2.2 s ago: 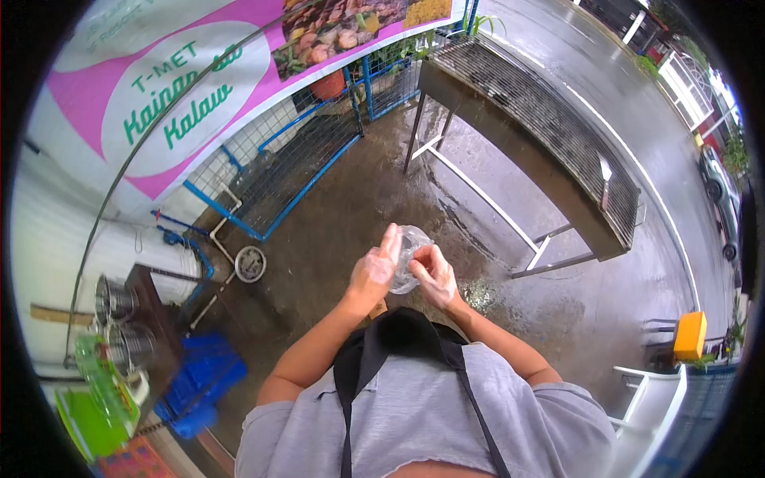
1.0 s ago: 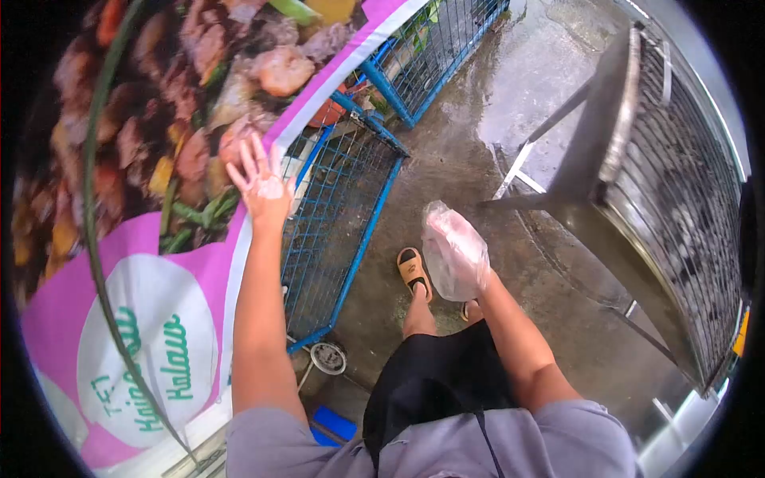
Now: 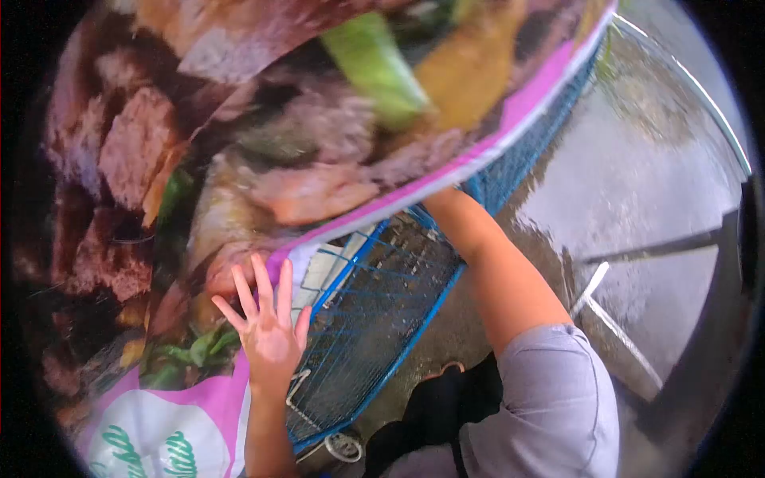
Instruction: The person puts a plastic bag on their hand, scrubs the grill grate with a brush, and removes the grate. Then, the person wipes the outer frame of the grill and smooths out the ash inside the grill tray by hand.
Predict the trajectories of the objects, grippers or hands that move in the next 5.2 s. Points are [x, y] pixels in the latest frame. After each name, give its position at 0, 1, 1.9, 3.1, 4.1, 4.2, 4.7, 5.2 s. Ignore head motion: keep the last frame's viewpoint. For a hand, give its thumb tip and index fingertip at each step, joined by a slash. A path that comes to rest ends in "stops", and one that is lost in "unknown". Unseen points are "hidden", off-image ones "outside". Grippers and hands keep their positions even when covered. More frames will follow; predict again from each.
clear plastic bag: [493, 323] [523, 413] hidden hidden hidden hidden hidden hidden
left hand: [304, 309]/[279, 263] [311, 355]/[286, 291] unknown
right hand: [405, 161]/[401, 154] [499, 406]/[507, 386] unknown

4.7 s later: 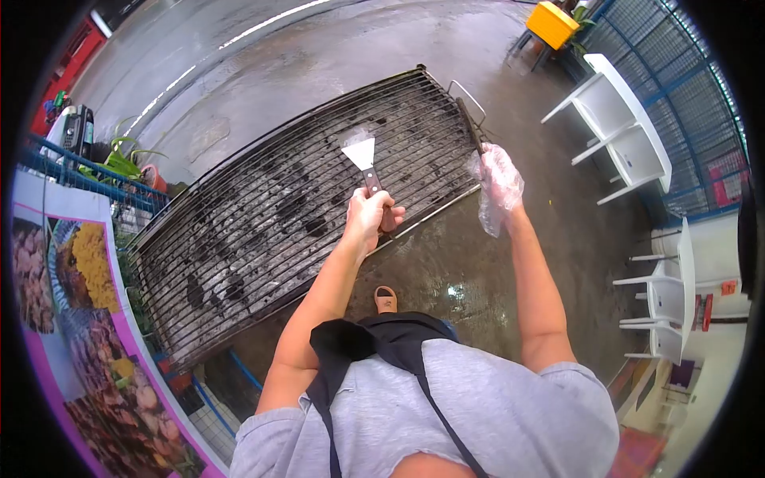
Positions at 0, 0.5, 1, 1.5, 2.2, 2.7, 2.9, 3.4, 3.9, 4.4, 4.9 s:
wooden-handled wire brush: [470, 125] [346, 145] [375, 91] [264, 147] [150, 256] [188, 246] [236, 212] [218, 268] [331, 232] [275, 279] [332, 257]
metal spatula with wooden handle: [365, 165] [253, 230] [104, 329] [113, 296] [106, 310] [106, 310] [107, 310] [105, 311] [107, 314] stops
metal grill grate: [299, 209] [299, 209] [299, 209] [290, 226] [278, 231] [279, 229] [278, 231] [280, 232] [283, 229] [286, 228] [292, 221]
clear plastic bag: [497, 186] [376, 174] [399, 117] [287, 172] [180, 273] [220, 277] [263, 254] [254, 309] [357, 282] [312, 327] [368, 306]
left hand: [390, 196]/[382, 192] [286, 292]/[278, 292] [139, 337]/[136, 335] [127, 305]/[130, 306] [124, 313]/[127, 314] stops
right hand: [486, 154]/[481, 149] [355, 146]/[362, 162] [383, 102]/[390, 105] [262, 161]/[275, 167] [169, 270]/[168, 262] [208, 264]/[211, 261] [247, 240]/[251, 236] [240, 298]/[234, 285] [335, 260]/[342, 256] [299, 313]/[294, 299] [359, 288]/[356, 273]

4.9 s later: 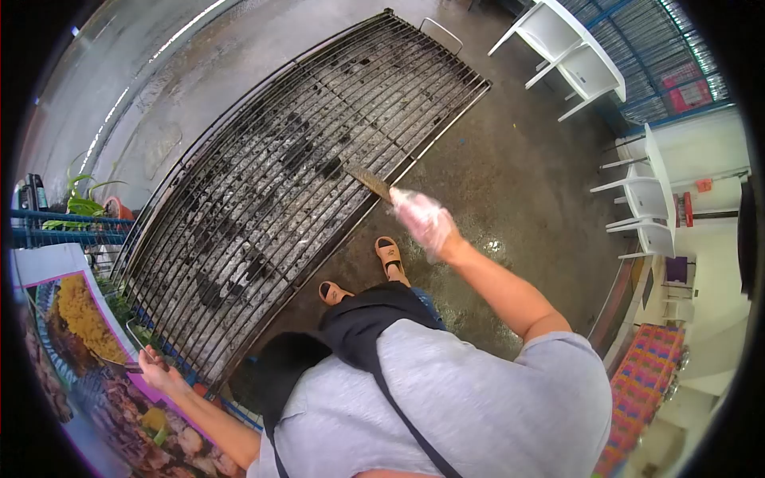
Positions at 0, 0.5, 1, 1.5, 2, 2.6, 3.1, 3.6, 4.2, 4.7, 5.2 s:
wooden-handled wire brush: [371, 183] [324, 249] [318, 180] [223, 284] [219, 239] [237, 266] [217, 299] [240, 262] [189, 316] [180, 345] [194, 329]
metal grill grate: [287, 185] [281, 200] [271, 210] [267, 211] [263, 213] [261, 214] [263, 215] [260, 214] [259, 215] [250, 213] [260, 210]
clear plastic bag: [422, 221] [376, 279] [357, 221] [283, 295] [277, 257] [295, 277] [270, 287] [259, 207] [195, 265] [171, 295] [205, 279]
right hand: [408, 206]/[400, 191] [358, 275]/[346, 260] [334, 216]/[328, 202] [266, 297]/[251, 283] [265, 251]/[245, 234] [285, 279]/[257, 265] [259, 292]/[238, 285] [257, 217]/[234, 244] [186, 292]/[198, 275] [173, 323]/[174, 318] [200, 294]/[196, 303]

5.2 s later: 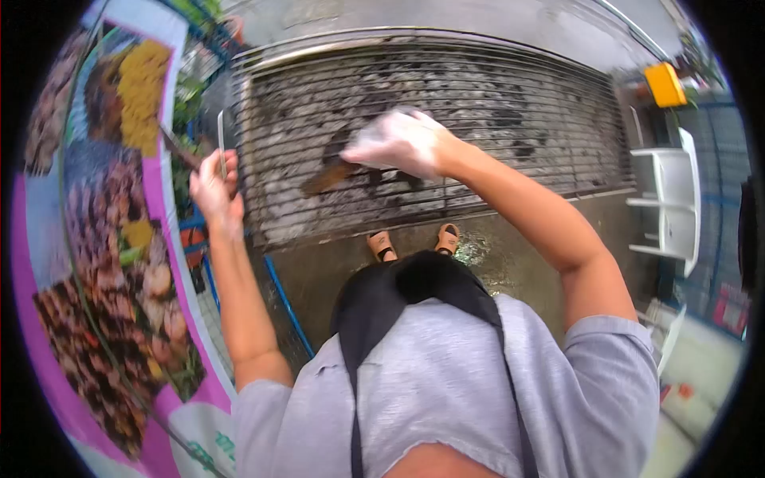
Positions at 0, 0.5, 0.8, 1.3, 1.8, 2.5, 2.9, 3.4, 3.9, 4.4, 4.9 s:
wooden-handled wire brush: [327, 178] [466, 115] [586, 114] [523, 41] [464, 41] [529, 50] [600, 75] [617, 77] [610, 93] [607, 133] [570, 168]
metal grill grate: [436, 129] [449, 132] [456, 126] [456, 121] [449, 118] [464, 124] [475, 129] [468, 134] [468, 128] [460, 128] [460, 119]
clear plastic bag: [397, 143] [517, 170] [594, 157] [534, 85] [500, 87] [552, 90] [602, 100] [622, 107] [618, 134] [618, 177] [584, 221]
left hand: [214, 152]/[221, 152] [210, 153]/[216, 155] [211, 150]/[215, 154] [212, 150]/[216, 155] [214, 149]/[218, 155] [211, 154]/[215, 158] [208, 151]/[212, 151] [202, 154]/[208, 158] [195, 155]/[201, 160] [193, 156]/[201, 156] [196, 153]/[205, 152]
right hand: [377, 152]/[354, 156] [518, 151]/[506, 133] [586, 132]/[581, 136] [516, 45]/[504, 60] [480, 59]/[471, 62] [546, 80]/[535, 55] [601, 79]/[603, 80] [620, 91]/[618, 93] [620, 111]/[609, 108] [630, 145]/[603, 138] [585, 200]/[577, 194]

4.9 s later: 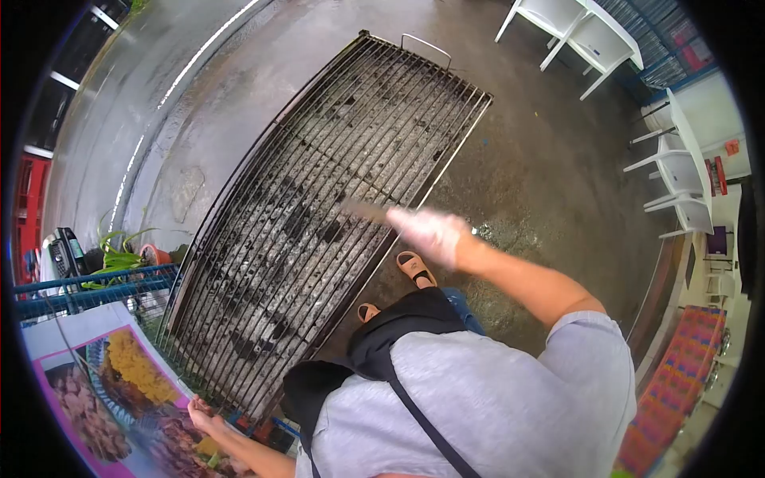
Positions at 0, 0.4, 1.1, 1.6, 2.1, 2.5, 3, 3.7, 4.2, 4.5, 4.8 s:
wooden-handled wire brush: [366, 212] [405, 184] [399, 190] [355, 153] [311, 217] [303, 235] [330, 181] [224, 263] [271, 280] [272, 316] [364, 134]
metal grill grate: [308, 215] [312, 219] [306, 222] [312, 221] [309, 223] [305, 229] [298, 240] [296, 246] [295, 251] [297, 253] [300, 239]
clear plastic bag: [430, 234] [454, 221] [449, 225] [414, 187] [370, 237] [359, 262] [365, 218] [271, 284] [330, 301] [330, 335] [428, 174]
right hand: [404, 224]/[405, 214] [434, 201]/[431, 191] [430, 214]/[422, 197] [393, 193]/[382, 173] [355, 238]/[342, 222] [334, 255]/[334, 242] [346, 198]/[347, 215] [244, 276]/[250, 264] [317, 301]/[301, 283] [318, 322]/[298, 302] [398, 168]/[396, 143]

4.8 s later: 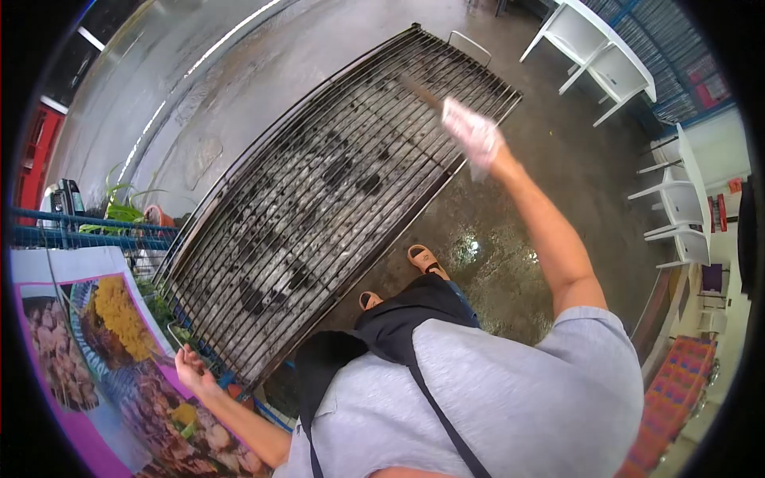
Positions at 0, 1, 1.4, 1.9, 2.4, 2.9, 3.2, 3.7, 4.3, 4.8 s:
wooden-handled wire brush: [423, 93] [428, 15] [396, 117] [374, 280] [365, 355] [350, 359] [363, 370] [381, 369] [387, 376] [393, 370]
metal spatula with wooden handle: [163, 358] hidden hidden hidden hidden outside outside outside outside outside
metal grill grate: [329, 197] [367, 371] outside outside outside outside outside outside outside outside
clear plastic bag: [473, 135] [456, 43] [442, 148] [417, 271] [400, 342] [389, 346] [404, 360] [427, 363] [436, 371] [441, 365]
right hand: [449, 126]/[448, 106] [440, 32]/[433, 40] [413, 159]/[394, 144] unknown

